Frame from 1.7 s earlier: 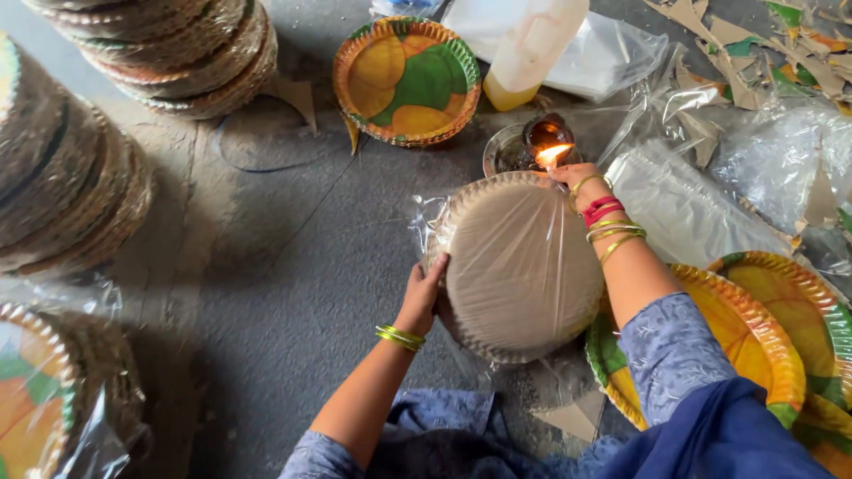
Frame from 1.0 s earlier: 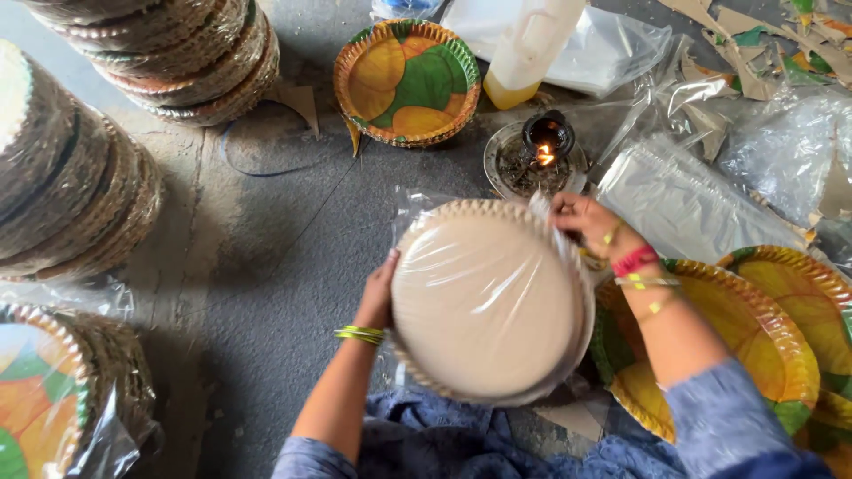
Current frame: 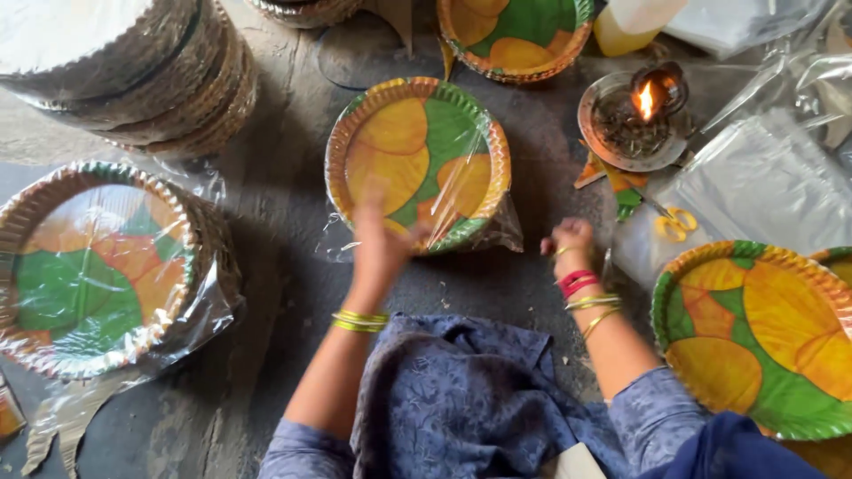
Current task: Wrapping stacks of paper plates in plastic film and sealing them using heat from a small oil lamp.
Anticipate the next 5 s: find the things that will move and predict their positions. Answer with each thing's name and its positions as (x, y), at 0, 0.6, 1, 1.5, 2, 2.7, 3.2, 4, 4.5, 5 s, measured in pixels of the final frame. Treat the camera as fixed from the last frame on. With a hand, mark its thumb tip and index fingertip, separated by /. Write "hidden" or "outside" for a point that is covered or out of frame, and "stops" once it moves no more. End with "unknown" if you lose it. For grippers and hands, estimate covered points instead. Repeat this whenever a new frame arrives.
plastic-wrapped stack of paper plates: (418, 166) (430, 187) (489, 18) (481, 38) (495, 267) (529, 254) (545, 217) (519, 272) (532, 326) (578, 250)
left hand: (431, 227)/(386, 176) (352, 246)/(345, 247) (334, 146)/(337, 148) (333, 153)/(353, 171) (372, 199)/(378, 213) (446, 188)/(447, 204) (470, 141)/(473, 157) (439, 170)/(445, 181) (501, 247)/(493, 241) (472, 230)/(486, 235)
right hand: (544, 222)/(553, 214) (520, 232)/(524, 220) (629, 107)/(617, 105) (663, 111)/(652, 126) (614, 202)/(606, 195) (619, 184)/(629, 172) (624, 137)/(644, 138) (605, 202)/(627, 196) (509, 245)/(503, 229) (624, 156)/(624, 154)

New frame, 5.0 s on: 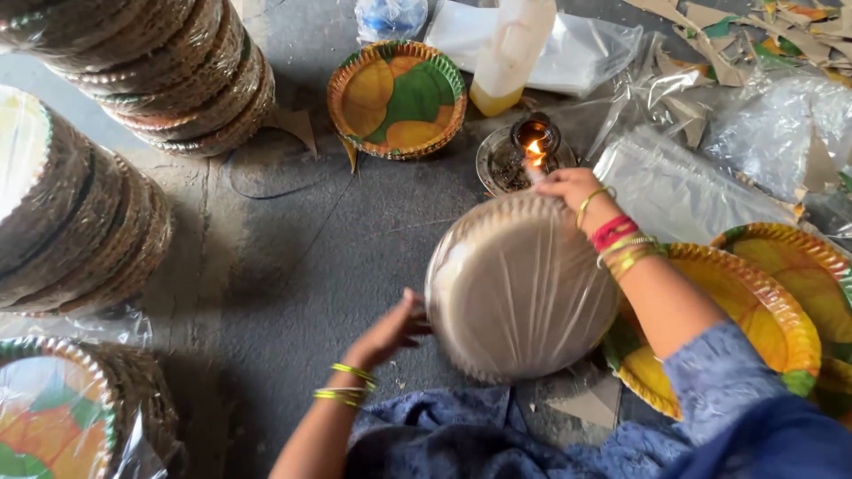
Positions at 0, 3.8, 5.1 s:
yellow and green paper plate: (712, 333) (627, 283) hidden
left hand: (413, 295)/(431, 294) outside outside
right hand: (536, 191)/(535, 189) (686, 303)/(708, 299) (518, 283)/(512, 279)

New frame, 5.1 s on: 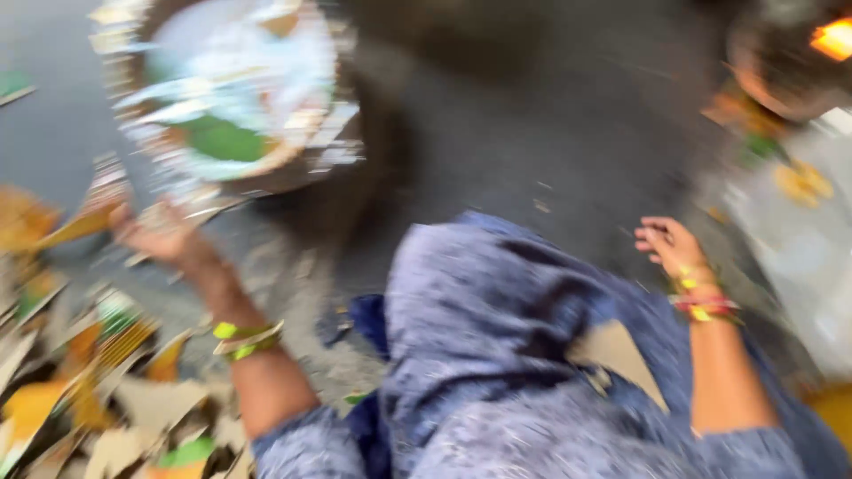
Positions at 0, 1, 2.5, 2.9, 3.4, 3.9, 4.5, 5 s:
plastic-wrapped stack of paper plates: (226, 82) (228, 43) (454, 156) (480, 181) (592, 37) (558, 102) (568, 99) (561, 91)
left hand: (165, 200)/(123, 203) (188, 87)/(191, 93) (347, 95)/(370, 77) (375, 128)/(401, 122) outside (440, 168)/(433, 171) (496, 120)/(478, 121) (449, 174)/(442, 173)
right hand: (647, 223)/(642, 217) (561, 205)/(555, 195) (675, 111)/(680, 92) (571, 208)/(579, 167) (772, 62)/(765, 46) (629, 208)/(624, 195) (604, 167)/(603, 179) (586, 194)/(584, 188)

